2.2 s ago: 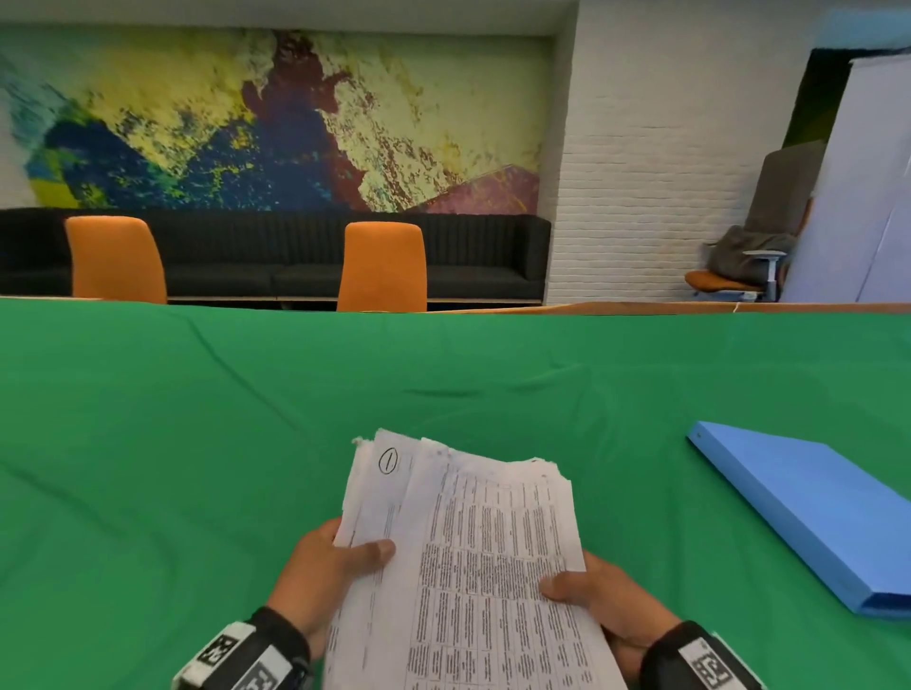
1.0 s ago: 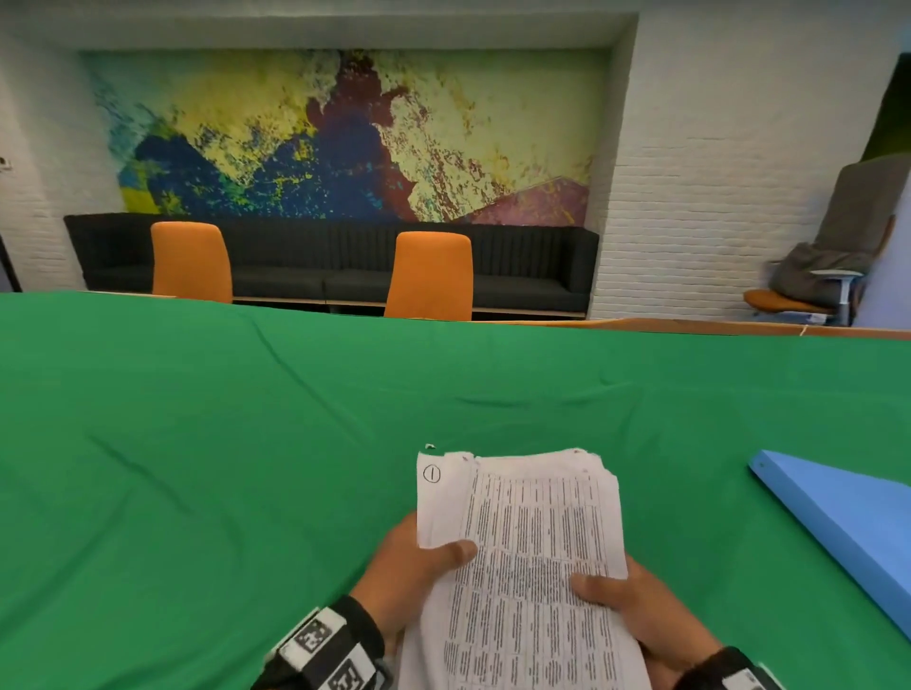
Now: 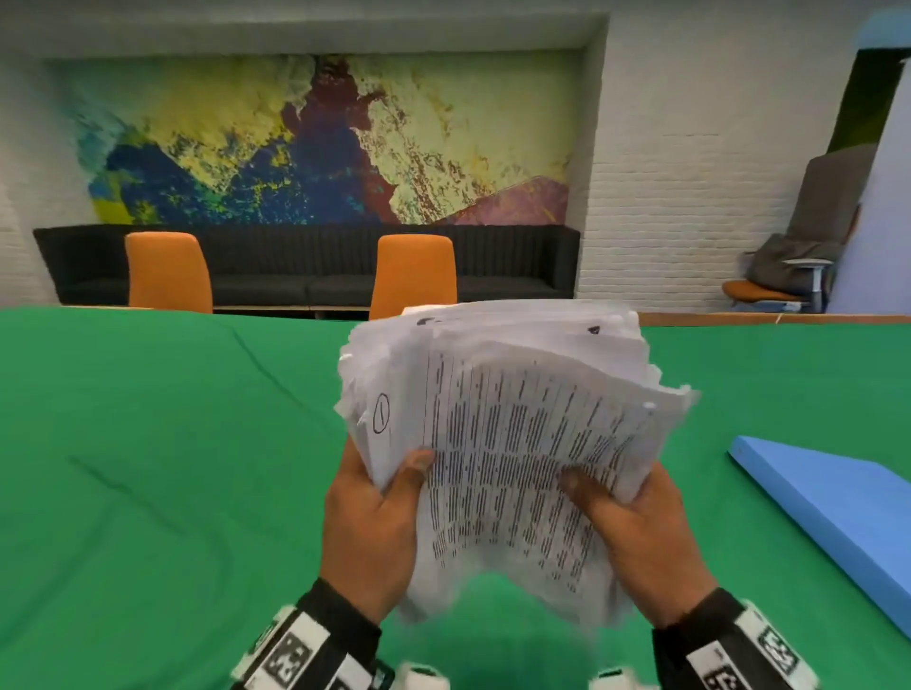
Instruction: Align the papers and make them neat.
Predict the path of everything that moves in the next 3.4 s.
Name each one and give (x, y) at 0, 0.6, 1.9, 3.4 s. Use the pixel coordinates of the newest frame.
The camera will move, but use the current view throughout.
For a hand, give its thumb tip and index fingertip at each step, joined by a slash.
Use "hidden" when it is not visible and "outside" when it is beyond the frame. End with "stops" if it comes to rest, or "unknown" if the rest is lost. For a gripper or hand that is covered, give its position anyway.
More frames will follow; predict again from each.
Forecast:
stack of printed papers: (505, 458) (508, 518) (509, 520) (452, 497)
left hand: (433, 452)/(414, 421) (463, 501)/(423, 462) (430, 442)/(416, 400) (391, 545)/(381, 503)
right hand: (566, 480)/(561, 456) (542, 508)/(568, 462) (569, 466)/(572, 439) (501, 568)/(502, 530)

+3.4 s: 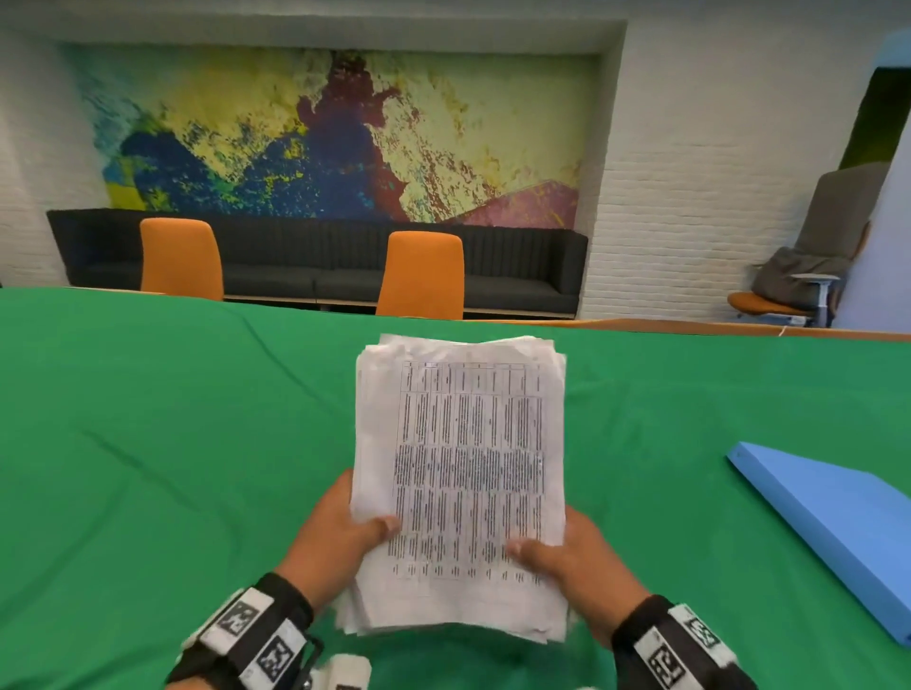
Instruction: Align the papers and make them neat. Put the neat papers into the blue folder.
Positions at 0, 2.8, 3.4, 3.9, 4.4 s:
stack of printed papers: (458, 484) (332, 542) (336, 544) (334, 547) (322, 499)
blue folder: (843, 524) hidden (622, 540) stops

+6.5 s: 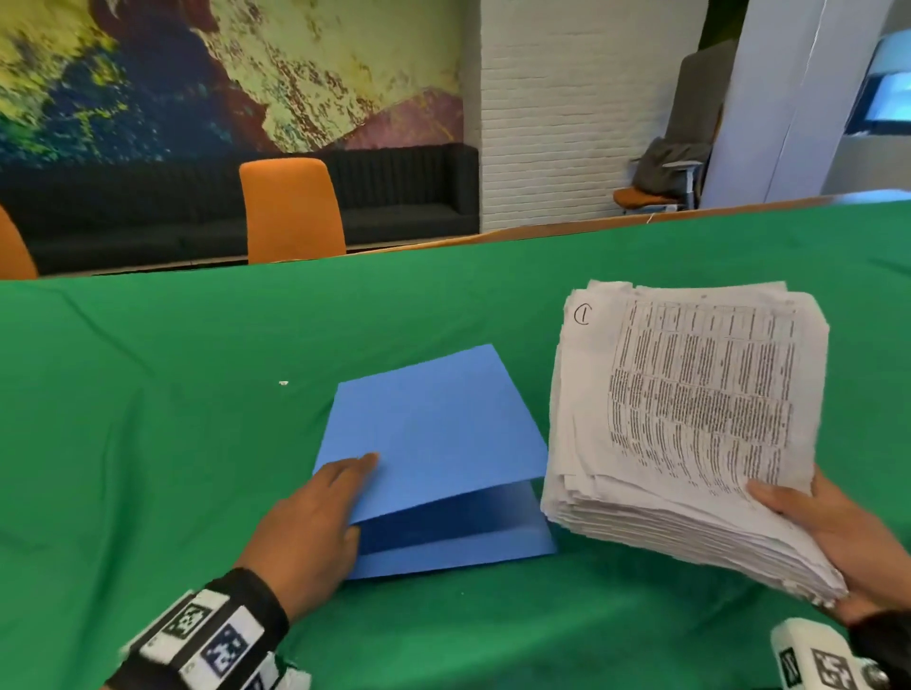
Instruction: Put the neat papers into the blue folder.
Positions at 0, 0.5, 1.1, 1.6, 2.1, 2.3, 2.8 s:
stack of printed papers: (686, 420) (477, 464) hidden hidden hidden hidden hidden
blue folder: (434, 444) (355, 470) (403, 460) (426, 463) (616, 347) (662, 360) (654, 388)
left hand: (344, 528)/(376, 453) (313, 496)/(319, 456) (385, 512)/(368, 488) (374, 498)/(375, 497) (544, 387)/(533, 375) (601, 388)/(586, 386) (586, 439)/(583, 428)
right hand: (751, 489)/(735, 455) (538, 484)/(526, 457) (543, 435)/(530, 453) (540, 480)/(545, 468) (719, 399)/(708, 386) (754, 408)/(744, 395) (740, 407)/(743, 417)

